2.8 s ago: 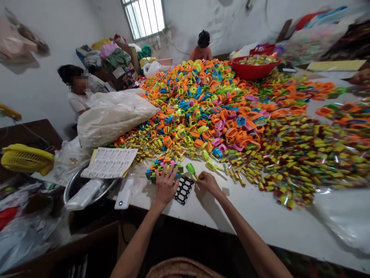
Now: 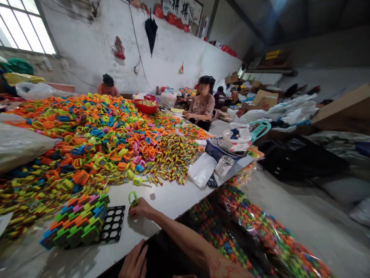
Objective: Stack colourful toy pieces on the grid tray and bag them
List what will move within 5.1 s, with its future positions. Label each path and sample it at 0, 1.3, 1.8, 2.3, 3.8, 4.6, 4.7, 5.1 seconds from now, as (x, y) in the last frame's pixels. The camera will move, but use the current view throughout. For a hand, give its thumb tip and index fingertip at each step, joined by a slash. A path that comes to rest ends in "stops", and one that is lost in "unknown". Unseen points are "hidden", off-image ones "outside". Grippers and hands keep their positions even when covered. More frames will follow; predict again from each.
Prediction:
green toy watch on a candy stick: (134, 198) (130, 202) (116, 217) hidden hidden hidden hidden hidden
yellow toy watch on a candy stick: (138, 181) (138, 181) (138, 181) (138, 181) (124, 210) (117, 215) (111, 226) (109, 224)
left hand: (140, 257)/(150, 243) (101, 225)/(101, 211) (101, 228)/(102, 214) (96, 237)/(98, 219) (112, 228)/(107, 222) (111, 230)/(107, 223) (111, 231)/(106, 220) (110, 224)/(108, 214)
right hand: (130, 214)/(131, 213) (126, 222)/(130, 220) (110, 240)/(114, 236) unknown

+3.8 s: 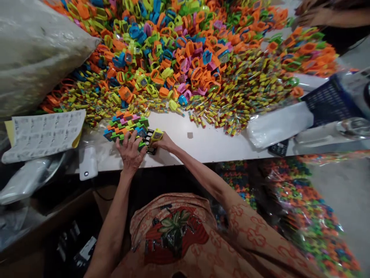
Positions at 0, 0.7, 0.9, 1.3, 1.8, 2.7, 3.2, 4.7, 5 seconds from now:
yellow toy watch on a candy stick: (157, 135) (150, 136) (145, 143) (144, 141) hidden hidden hidden hidden hidden
yellow toy watch on a candy stick: (173, 105) (173, 105) (173, 105) (173, 105) (172, 102) (150, 133) (143, 139) hidden hidden
left hand: (146, 145)/(142, 139) (145, 146)/(142, 140) (145, 147)/(141, 138) (144, 142)/(142, 134) (144, 140)/(142, 134) (144, 143)/(143, 135) (143, 143)/(142, 134) (167, 138)/(170, 127) (170, 129)/(166, 118)
right hand: (151, 144)/(151, 141) (149, 145)/(149, 144) (149, 148)/(147, 147) (145, 147)/(142, 145) (171, 118)/(167, 116) (147, 142)/(147, 141) (149, 145)/(147, 144) (183, 88)/(188, 83) (168, 93)/(168, 89)

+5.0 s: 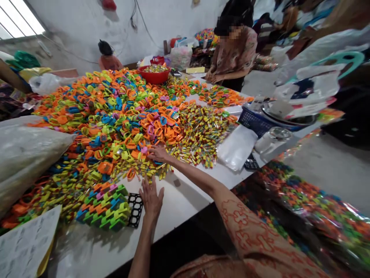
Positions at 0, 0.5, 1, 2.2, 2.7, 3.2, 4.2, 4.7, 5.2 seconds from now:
bunch of yellow candy sticks: hidden hidden hidden (161, 181) (159, 180) (159, 186) (161, 189) (170, 194) (184, 182)
left hand: (160, 187)/(153, 176) (160, 186)/(156, 175) (165, 190)/(158, 181) (165, 187)/(162, 186) (162, 186)/(162, 189) (149, 180)/(154, 180) (166, 201)/(165, 198) (160, 193)/(162, 194) unknown
right hand: (147, 155)/(146, 151) (152, 126)/(157, 120) (143, 147)/(146, 142) (173, 180)/(167, 179) (167, 176)/(164, 174) (157, 184)/(164, 183) (162, 190)/(162, 189) (163, 202)/(168, 200) (177, 189)/(180, 189)

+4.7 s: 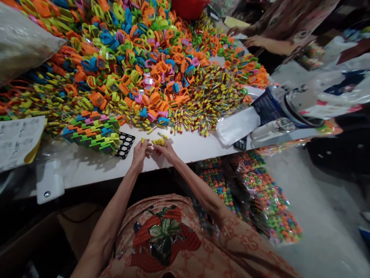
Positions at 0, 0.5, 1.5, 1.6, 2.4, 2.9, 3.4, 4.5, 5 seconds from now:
bunch of yellow candy sticks: (158, 142) (175, 136) (175, 130) (175, 129) (162, 136) (161, 142) (164, 145) (179, 128) (172, 129)
blue toy watch: (163, 121) (163, 121) (163, 121) (163, 121) (144, 143) (145, 150) (147, 153) (153, 147) (153, 147)
blue toy watch: (143, 113) (143, 113) (143, 113) (143, 113) (143, 113) (143, 113) (143, 113) (144, 110) (148, 127)
right hand: (150, 146)/(154, 146) (167, 139)/(169, 141) (168, 130)/(169, 132) (169, 130)/(171, 133) (154, 141)/(157, 140) (155, 150)/(157, 147) (160, 154)/(161, 150) (170, 130)/(174, 131) (163, 131)/(166, 133)

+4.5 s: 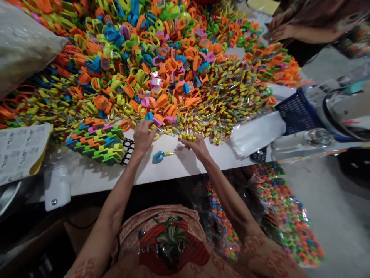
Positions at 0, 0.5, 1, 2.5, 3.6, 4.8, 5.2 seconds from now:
bunch of yellow candy sticks: (188, 137) (180, 140) (174, 149) (191, 143) (178, 148) (183, 148) (189, 138)
blue toy watch: (150, 117) (153, 138) (154, 160) (153, 145) stops
orange toy watch: hidden hidden hidden (160, 120) (161, 161) (170, 161) (173, 152)
left hand: (157, 131)/(155, 127) (158, 137)/(152, 139) (156, 160)/(156, 159) (158, 121)/(160, 119) (167, 155)/(163, 153) (173, 161)/(169, 162) (168, 124)/(164, 123)
right hand: (178, 141)/(182, 141) (170, 144)/(174, 144) (162, 158)/(166, 154) (183, 144)/(187, 144) (165, 152)/(169, 151) (175, 158)/(179, 156) (181, 138)/(184, 138)

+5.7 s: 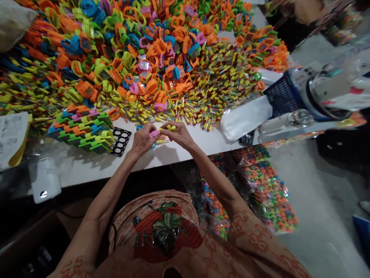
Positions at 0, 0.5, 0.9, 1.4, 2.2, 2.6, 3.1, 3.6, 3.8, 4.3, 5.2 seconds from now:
bunch of yellow candy sticks: (171, 128) (172, 131) (172, 133) (181, 121) (175, 123) (171, 129) (173, 132) (171, 135) (170, 135) (180, 124) hidden
pink toy watch: (154, 134) (157, 139) (160, 141) (152, 126) (152, 126) (152, 126) (152, 126) (152, 126) (152, 126) (152, 126) hidden
orange toy watch: hidden hidden hidden (159, 97) (160, 122) (155, 136) (157, 139) (160, 141) (161, 142) (160, 134) hidden
pink toy watch: (160, 107) (160, 107) (160, 107) (160, 107) (160, 107) (160, 107) (160, 107) (160, 107) (160, 107) (160, 105) (151, 134)
left hand: (160, 132)/(155, 133) (162, 138)/(158, 136) (164, 144)/(163, 143) (159, 105)/(158, 100) (164, 121)/(157, 116) (162, 135)/(156, 135) (163, 138)/(160, 137) (164, 141)/(165, 137) (166, 144)/(165, 143) (157, 112)/(158, 106) (154, 128)/(154, 126)
right hand: (158, 130)/(161, 132) (160, 133)/(163, 137) (163, 140)/(170, 143) (175, 122)/(175, 121) (167, 122)/(170, 122) (159, 129)/(163, 130) (161, 134)/(164, 139) (162, 138)/(166, 143) (165, 141)/(173, 145) (174, 123)/(173, 126) (155, 133)/(157, 133)

